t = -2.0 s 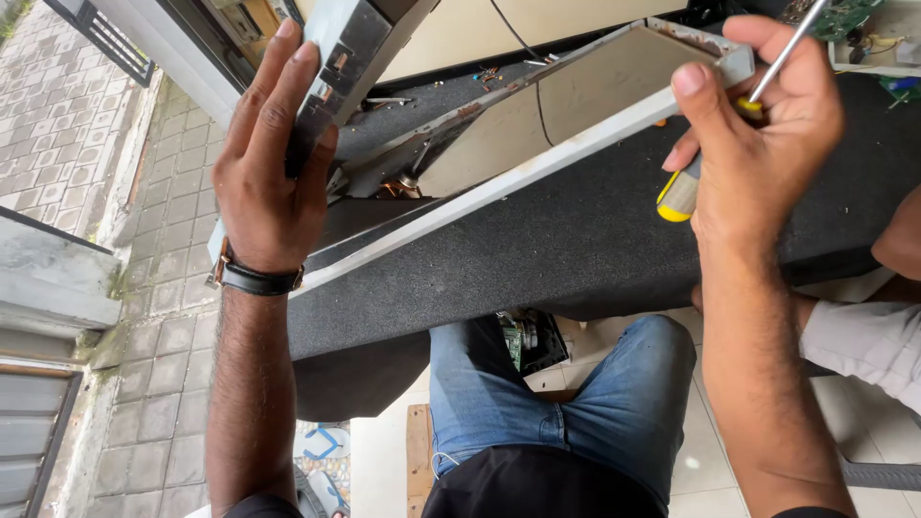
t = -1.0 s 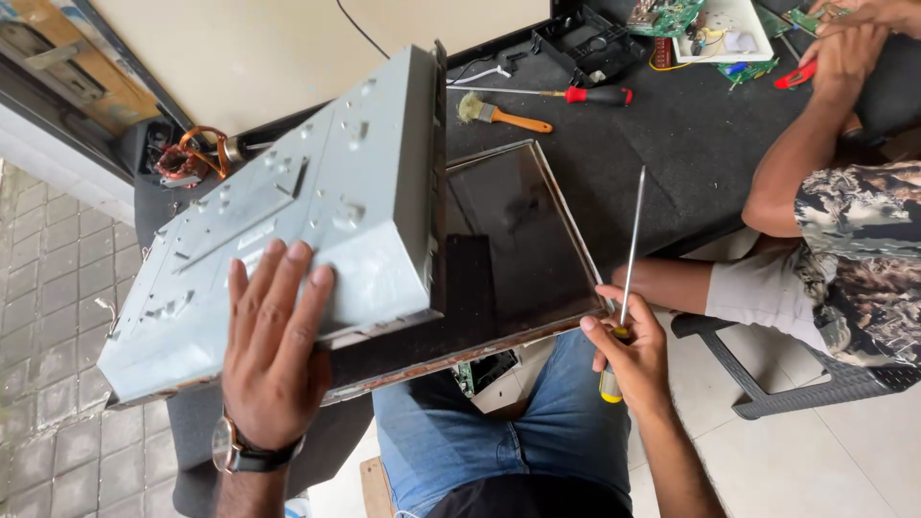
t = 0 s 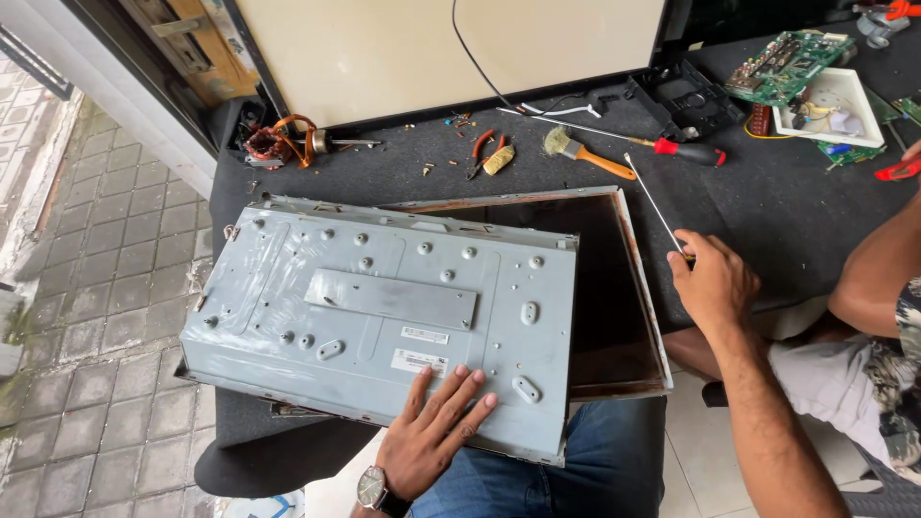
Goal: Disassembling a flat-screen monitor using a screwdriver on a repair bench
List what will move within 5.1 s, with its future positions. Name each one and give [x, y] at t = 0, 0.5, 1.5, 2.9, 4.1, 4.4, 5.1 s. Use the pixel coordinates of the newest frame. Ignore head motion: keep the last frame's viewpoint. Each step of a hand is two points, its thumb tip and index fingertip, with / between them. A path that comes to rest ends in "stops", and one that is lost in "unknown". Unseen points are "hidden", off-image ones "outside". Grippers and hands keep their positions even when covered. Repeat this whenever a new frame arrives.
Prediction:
grey metal monitor back chassis: [386, 319] [364, 315] [360, 311] [377, 302] stops
yellow and black screwdriver: [681, 248] [647, 258] [647, 258] [647, 258] [647, 258] [647, 258] hidden
small pale yellow lighter-like object: [498, 160] [498, 160] [557, 165] [581, 162] [573, 161] [569, 164] [641, 136]
left hand: [456, 416]/[492, 394] [449, 418]/[482, 390] [439, 408]/[478, 378] [442, 409]/[483, 376] [444, 405]/[484, 374] [453, 403]/[485, 374] [460, 406]/[483, 376]
right hand: [675, 256]/[678, 235] [534, 181]/[543, 185] [553, 187]/[558, 161] [569, 178]/[569, 160] [586, 171]/[561, 171] [583, 170]/[564, 182] [643, 147]/[624, 148]

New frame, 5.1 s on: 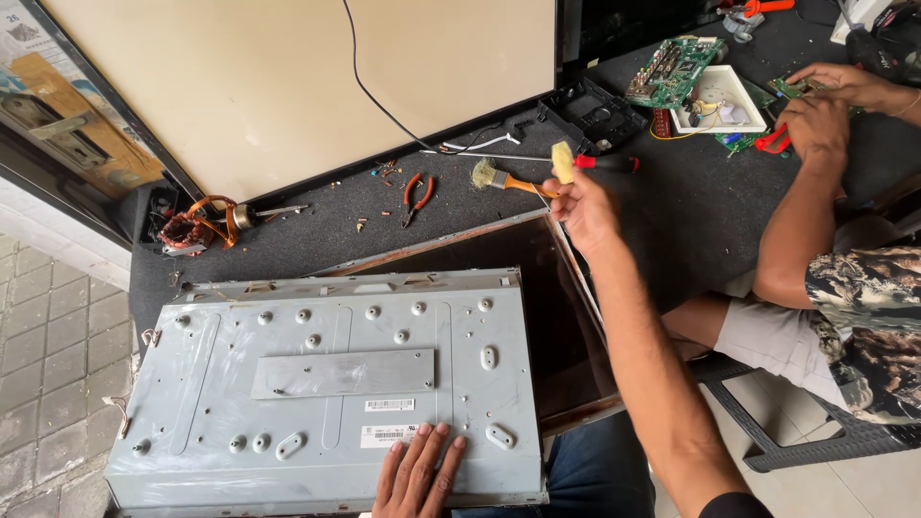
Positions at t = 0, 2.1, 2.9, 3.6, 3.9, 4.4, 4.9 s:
yellow and black screwdriver: hidden hidden [617, 510] outside outside outside outside
small pale yellow lighter-like object: [563, 163] [627, 195] hidden hidden hidden hidden hidden
left hand: [441, 476]/[460, 436] outside [502, 511]/[502, 485] [514, 517]/[534, 512] [524, 517]/[539, 506] stops

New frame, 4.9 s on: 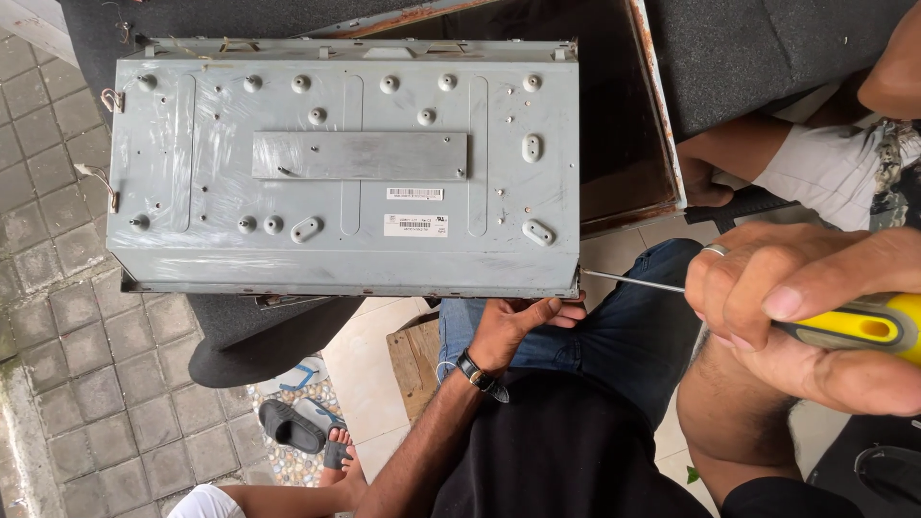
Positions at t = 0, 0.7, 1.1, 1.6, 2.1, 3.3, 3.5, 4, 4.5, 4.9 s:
grey metal monitor back chassis: [345, 170] [345, 170] [354, 168] [365, 169] [370, 165] [364, 172] [367, 170] [368, 172] [368, 173] [364, 179]
yellow and black screwdriver: [763, 305] [765, 259] [808, 238] [827, 251] [772, 246] [845, 268] [833, 288] [851, 340] [861, 343] [859, 314]
left hand: [560, 298]/[572, 296] [562, 298]/[572, 299] [563, 298]/[573, 297] [570, 305]/[576, 304] [568, 303]/[570, 303] [553, 308]/[553, 287] [552, 312]/[552, 272] [551, 314]/[558, 282] stops
right hand: outside/[778, 295] [824, 256]/[800, 235] outside/[865, 237] outside/[907, 219] [884, 214]/[821, 219] outside outside outside outside outside

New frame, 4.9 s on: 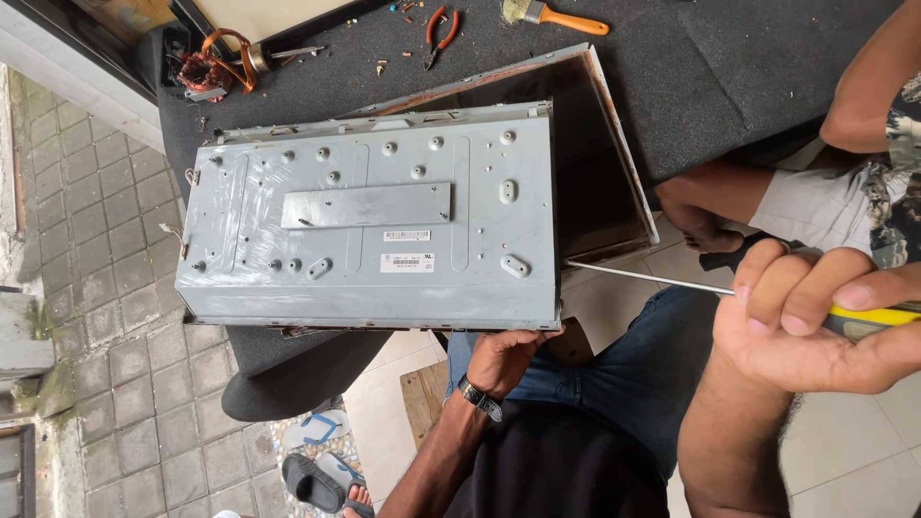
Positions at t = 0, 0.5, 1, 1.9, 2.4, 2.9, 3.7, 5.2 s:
grey metal monitor back chassis: [371, 220] [367, 224] [414, 204] [348, 218] [358, 218] [358, 221] [363, 228] [370, 225]
yellow and black screwdriver: [755, 298] [708, 255] [698, 211] [726, 253] [735, 263] [736, 295] [684, 130] [657, 124]
left hand: [538, 336]/[541, 310] [542, 330]/[542, 307] [528, 331]/[522, 284] [524, 330]/[523, 308] [530, 330]/[525, 300] [531, 327]/[525, 305] [539, 328]/[534, 310] [539, 320]/[535, 287]
right hand: outside/[850, 305] [745, 244]/[731, 241] [673, 194]/[677, 216] [833, 224]/[773, 232] [832, 239]/[780, 245] [851, 325]/[804, 284] [700, 149]/[703, 144] [525, 319]/[478, 280]

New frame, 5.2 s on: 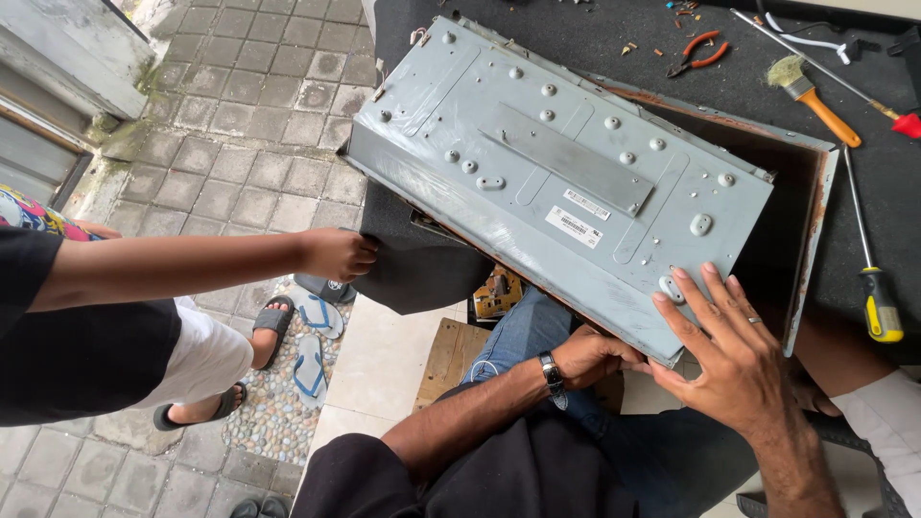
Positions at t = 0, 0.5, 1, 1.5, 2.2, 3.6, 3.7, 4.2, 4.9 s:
grey metal monitor back chassis: [558, 187] [562, 168] [571, 168] [578, 173] [575, 170] [581, 152] [584, 156] [573, 173] [596, 172]
left hand: [640, 362]/[654, 332] [663, 354]/[682, 332] [693, 341]/[709, 331] [674, 330]/[691, 308] [637, 302]/[645, 284] [640, 302]/[634, 309] [648, 299]/[640, 306] [631, 313]/[647, 294] [640, 319]/[649, 305]
right hand: [653, 354]/[657, 297] [679, 334]/[695, 277] [707, 317]/[718, 259] [703, 324]/[716, 266] [706, 322]/[719, 268] [737, 309]/[761, 246] [733, 310]/[759, 250] [698, 329]/[724, 290] [705, 336]/[787, 294]

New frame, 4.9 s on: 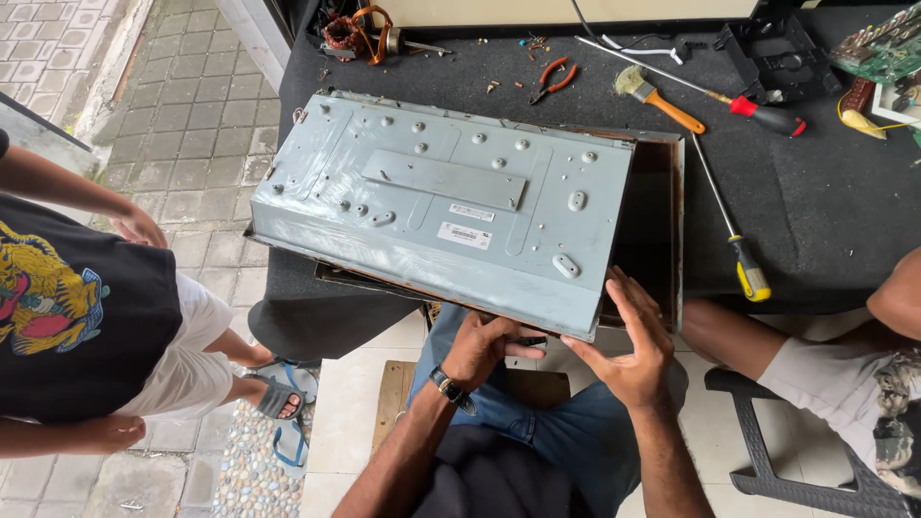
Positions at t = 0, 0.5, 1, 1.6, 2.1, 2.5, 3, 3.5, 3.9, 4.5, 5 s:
left hand: [521, 327]/[532, 313] [522, 301]/[534, 297] [513, 305]/[521, 301] [518, 313]/[526, 293] [517, 321]/[518, 299] [515, 331]/[511, 312] [513, 330]/[509, 312] [510, 328]/[506, 306] [511, 330]/[510, 311] [510, 321]/[510, 300] [516, 321]/[517, 300]
right hand: [564, 333]/[610, 282] [567, 321]/[624, 261] [626, 253]/[613, 262] [612, 256]/[610, 253] [609, 265]/[605, 252] [611, 261]/[607, 237] [612, 260]/[607, 241] [613, 238]/[607, 225] [611, 245]/[607, 231] stops

